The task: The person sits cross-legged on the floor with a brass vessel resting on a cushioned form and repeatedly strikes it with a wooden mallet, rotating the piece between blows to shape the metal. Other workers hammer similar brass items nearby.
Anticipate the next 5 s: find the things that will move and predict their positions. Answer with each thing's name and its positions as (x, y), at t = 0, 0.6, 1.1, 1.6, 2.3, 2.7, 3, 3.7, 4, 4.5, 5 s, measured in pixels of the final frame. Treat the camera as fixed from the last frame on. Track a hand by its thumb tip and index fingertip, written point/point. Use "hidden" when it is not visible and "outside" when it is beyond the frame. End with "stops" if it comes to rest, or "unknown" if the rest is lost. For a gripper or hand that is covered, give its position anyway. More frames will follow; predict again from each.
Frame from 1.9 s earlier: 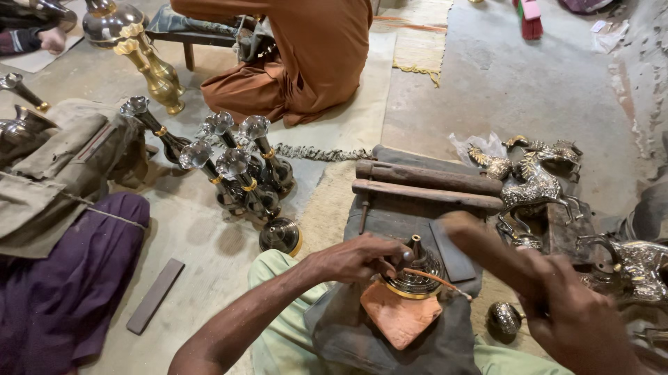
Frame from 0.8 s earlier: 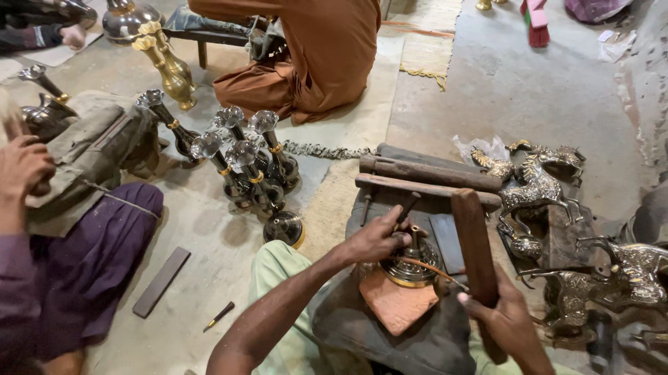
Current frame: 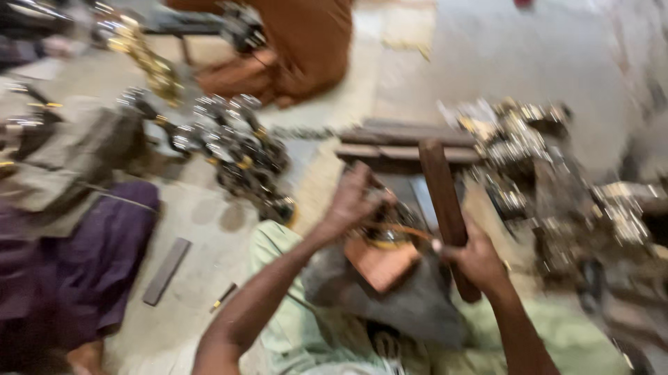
wooden mallet stick: (449, 219) (356, 229) (265, 210) (295, 148) (381, 129) (424, 133) (443, 127) (469, 132) (478, 130) (488, 129) (497, 133)
dark metal chisel: (367, 182) (304, 218) (217, 211) (246, 151) (333, 121) (373, 123) (392, 122) (421, 126) (427, 126) (439, 126) (448, 126)
conical black and brass vase base: (390, 224) (417, 147) stops
orange cord: (399, 228) (427, 150) stops
left hand: (392, 197)/(371, 179) (298, 232)/(305, 210) (211, 220)/(218, 203) (240, 160)/(246, 145) (328, 130)/(334, 115) (368, 134)/(373, 119) (387, 132)/(393, 118) (416, 136)/(423, 120) (422, 136)/(430, 119) (434, 135)/(442, 120) (441, 135)/(451, 120)
right hand: (433, 246)/(440, 222) (345, 247)/(362, 223) (271, 224)/(273, 204) (295, 164)/(300, 148) (385, 139)/(387, 125) (428, 142)/(429, 126) (444, 138)/(448, 126) (473, 143)/(475, 127) (477, 138)/(482, 125) (493, 143)/(492, 127) (500, 141)/(500, 127)

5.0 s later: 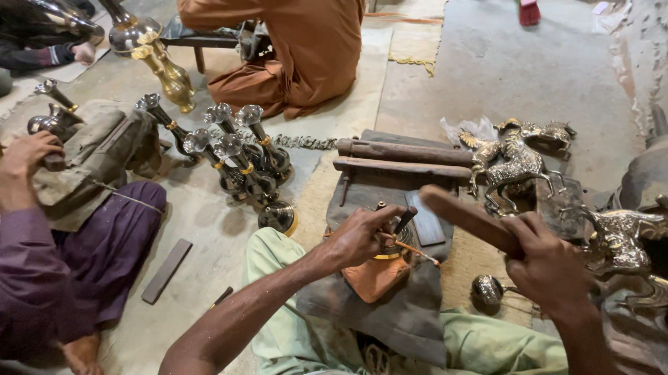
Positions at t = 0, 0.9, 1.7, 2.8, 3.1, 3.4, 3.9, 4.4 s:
wooden mallet stick: (499, 235) (559, 242) (628, 283) outside outside outside outside outside
dark metal chisel: (403, 222) (452, 230) (514, 273) (587, 344) (596, 360) (603, 373) outside outside
left hand: (388, 236)/(408, 210) (425, 241)/(459, 218) (483, 284)/(522, 263) (560, 355)/(594, 336) (569, 374)/(608, 356) outside/(610, 368) outside outside
right hand: (504, 253)/(506, 225) (561, 272)/(564, 237) (627, 311)/(641, 277) outside outside outside outside outside

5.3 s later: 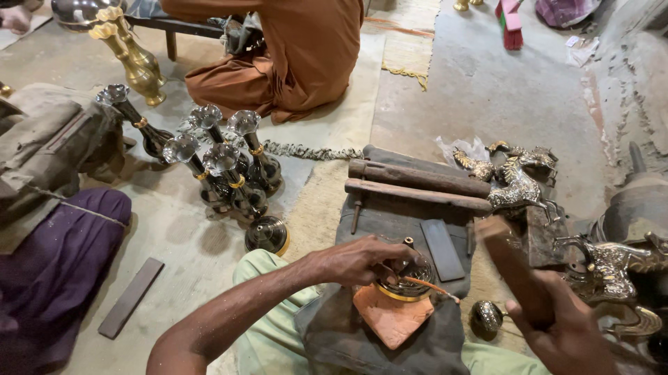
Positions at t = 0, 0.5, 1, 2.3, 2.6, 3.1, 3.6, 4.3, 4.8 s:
wooden mallet stick: (520, 279) (514, 294) (513, 305) (448, 302) (431, 307) (402, 291) (396, 303) (413, 313) (413, 311)
dark metal chisel: (411, 262) (423, 274) (417, 276) (368, 227) (369, 239) (327, 252) (356, 298) (333, 304) (320, 305)
conical black and brass vase base: (405, 278) (405, 278) (405, 278) (375, 280) (362, 276) (313, 282) stops
orange cord: (423, 282) (423, 282) (423, 282) (387, 292) (372, 290) (348, 281) (354, 286) (337, 284) (337, 284)
left hand: (388, 276)/(421, 262) (400, 287)/(429, 272) (395, 290)/(427, 279) (376, 254)/(373, 245) (375, 268)/(366, 259) (336, 271)/(328, 255) (344, 320)/(358, 289) (312, 317)/(336, 295) (303, 320)/(319, 299)
right hand: (518, 314)/(527, 275) (533, 329)/(531, 287) (541, 345)/(539, 290) (424, 331)/(431, 301) (410, 334)/(417, 299) (380, 323)/(389, 285) (376, 334)/(387, 301) (412, 339)/(419, 302) (397, 342)/(407, 302)

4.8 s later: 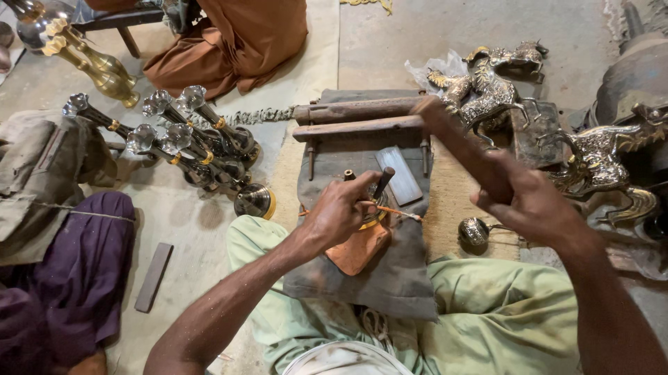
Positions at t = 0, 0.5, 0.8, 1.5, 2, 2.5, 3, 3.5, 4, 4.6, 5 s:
wooden mallet stick: (482, 169) (456, 189) (466, 171) (440, 187) (437, 176) (416, 173) (398, 181) (394, 169) (398, 160) (375, 163) (381, 159)
dark metal chisel: (382, 184) (368, 188) (364, 189) (339, 185) (324, 189) (307, 189) (295, 184) (278, 180) (285, 185) (287, 175) (295, 165)
left hand: (369, 202)/(380, 178) (359, 207)/(365, 183) (352, 208)/(366, 182) (317, 201)/(339, 174) (314, 209)/(325, 181) (284, 207)/(306, 179) (280, 200)/(299, 180) (258, 197)/(274, 171) (270, 204)/(285, 181) (265, 191)/(288, 167) (273, 183)/(295, 160)
right hand: (471, 202)/(474, 165) (459, 219)/(460, 169) (468, 219)/(474, 168) (444, 217)/(446, 167) (444, 205)/(445, 159) (432, 197)/(437, 153) (415, 194)/(409, 160) (401, 188)/(404, 152) (392, 188)/(408, 153) (383, 175)/(379, 144) (398, 169)/(384, 135)

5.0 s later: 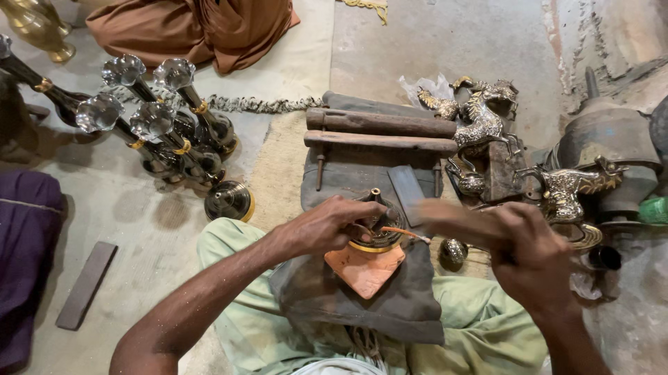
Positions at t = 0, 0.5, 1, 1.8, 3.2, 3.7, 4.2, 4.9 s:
wooden mallet stick: (482, 227) (488, 207) (497, 198) (522, 174) (531, 273) (531, 202) (534, 128) (511, 122)
dark metal chisel: (383, 218) (394, 208) (404, 197) (426, 173) (477, 135) (474, 155) (462, 149) (421, 147)
conical black and brass vase base: (375, 229) (375, 229) (375, 229) (375, 229) (423, 196) (404, 206) stops
left hand: (351, 232)/(387, 214) (356, 223)/(399, 203) (382, 211)/(407, 194) (406, 187)/(432, 168) (488, 161)/(478, 129) (467, 173)/(484, 137) (452, 168)/(464, 133) (432, 162)/(420, 129)
right hand: (496, 238)/(497, 209) (505, 229)/(501, 196) (501, 214)/(512, 182) (531, 190)/(535, 156) (513, 274)/(525, 248) (526, 229)/(543, 192) (555, 163)/(553, 131) (540, 139)/(531, 104)

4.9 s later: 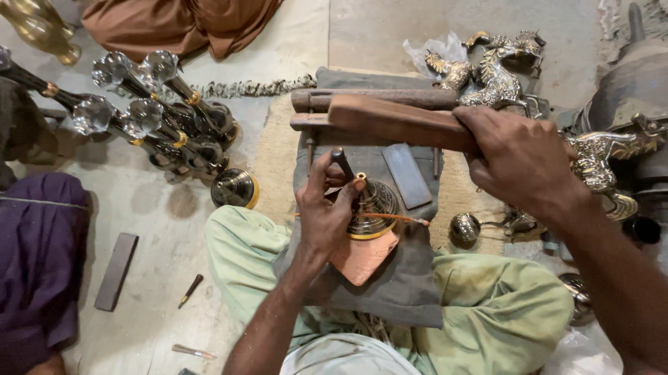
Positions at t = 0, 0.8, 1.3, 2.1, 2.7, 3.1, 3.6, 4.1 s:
wooden mallet stick: (444, 130) (441, 129) (432, 128) (416, 105) (409, 124) (410, 123) (438, 113) (499, 85)
dark metal chisel: (344, 167) (351, 162) (354, 164) (345, 150) (338, 146) (343, 146) (343, 141) (355, 136)
left hand: (359, 180)/(340, 148) (356, 178)/(348, 147) (342, 173)/(350, 139) (343, 167)/(344, 130) (332, 165)/(339, 130) (332, 164)/(345, 129) (336, 161)/(343, 120) (340, 152)/(359, 115)
right hand: (475, 148)/(463, 110) (464, 144)/(447, 114) (449, 128)/(445, 110) (445, 134)/(435, 109) (442, 154)/(430, 112) (447, 143)/(433, 100) (470, 126)/(459, 89) (490, 106)/(495, 80)

